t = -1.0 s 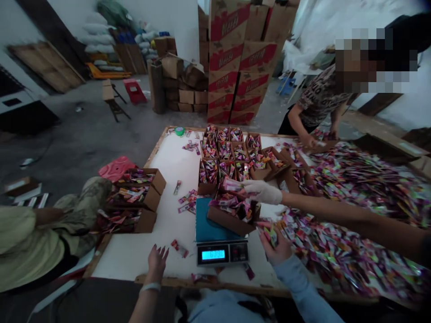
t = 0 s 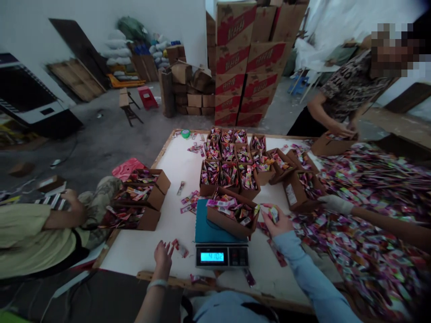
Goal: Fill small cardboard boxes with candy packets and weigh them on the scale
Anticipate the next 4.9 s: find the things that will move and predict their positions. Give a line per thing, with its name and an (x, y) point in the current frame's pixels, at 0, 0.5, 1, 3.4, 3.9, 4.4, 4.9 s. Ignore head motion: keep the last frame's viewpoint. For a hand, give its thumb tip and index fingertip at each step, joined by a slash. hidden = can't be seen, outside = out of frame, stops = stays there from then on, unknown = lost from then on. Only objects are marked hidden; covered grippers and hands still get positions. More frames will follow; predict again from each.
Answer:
small cardboard box of candy: (232, 214) (232, 214) (232, 214) (123, 240) (132, 213) stops
handful of candy packets: (267, 214) (215, 203) (264, 194) hidden hidden hidden hidden
handful of candy packets: hidden hidden hidden hidden (225, 223) (230, 198) hidden
left hand: (164, 242)/(163, 242) (161, 245)/(158, 245) (166, 238)/(165, 237) (97, 248)/(118, 236) unknown
right hand: (262, 212)/(262, 207) (215, 207)/(216, 200) (253, 197)/(260, 193) unknown

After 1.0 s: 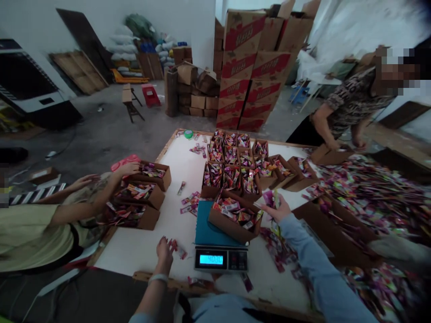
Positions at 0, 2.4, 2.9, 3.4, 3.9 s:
small cardboard box of candy: (236, 216) (122, 237) (132, 211) stops
handful of candy packets: hidden hidden (230, 226) (235, 201) hidden
left hand: (166, 237)/(165, 237) (96, 244)/(117, 233) unknown

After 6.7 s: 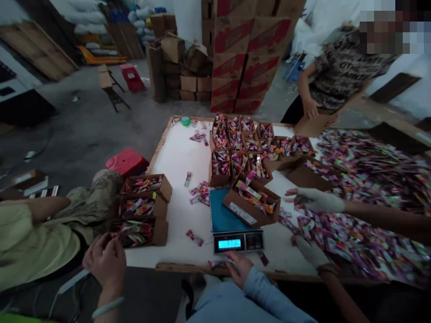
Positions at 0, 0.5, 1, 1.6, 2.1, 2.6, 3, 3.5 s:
left hand: (121, 239)/(123, 240) (218, 237)/(221, 230) (198, 226)/(193, 220) (189, 253)/(183, 248) (200, 232)/(194, 228) (191, 250)/(184, 246) (199, 233)/(194, 228) (186, 253)/(181, 247)
right hand: (227, 264)/(221, 254) (248, 232)/(244, 219) (282, 200)/(282, 192) (270, 224)/(267, 224) (295, 216)/(298, 220) unknown

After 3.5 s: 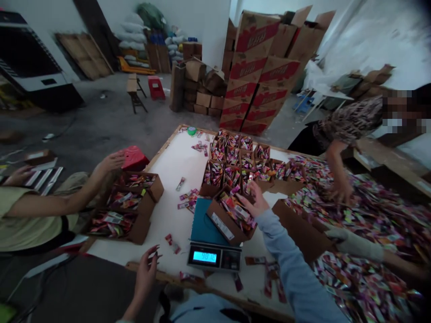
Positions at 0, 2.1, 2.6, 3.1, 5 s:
small cardboard box of candy: (232, 217) (117, 211) (118, 214) stops
left hand: (158, 253)/(157, 247) (98, 221)/(111, 220) (125, 245)/(130, 246) (167, 236)/(167, 233) unknown

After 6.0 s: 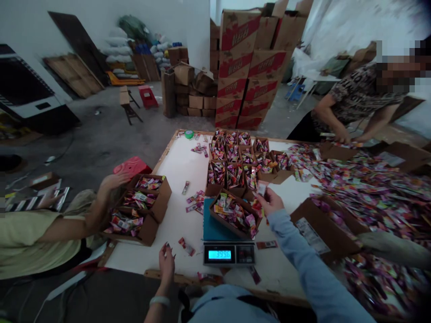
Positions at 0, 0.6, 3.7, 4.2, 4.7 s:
left hand: (168, 245)/(169, 243) (165, 247)/(166, 246) (157, 249)/(153, 252) unknown
right hand: (256, 193)/(256, 190) (256, 191)/(256, 189) (263, 221)/(262, 216) unknown

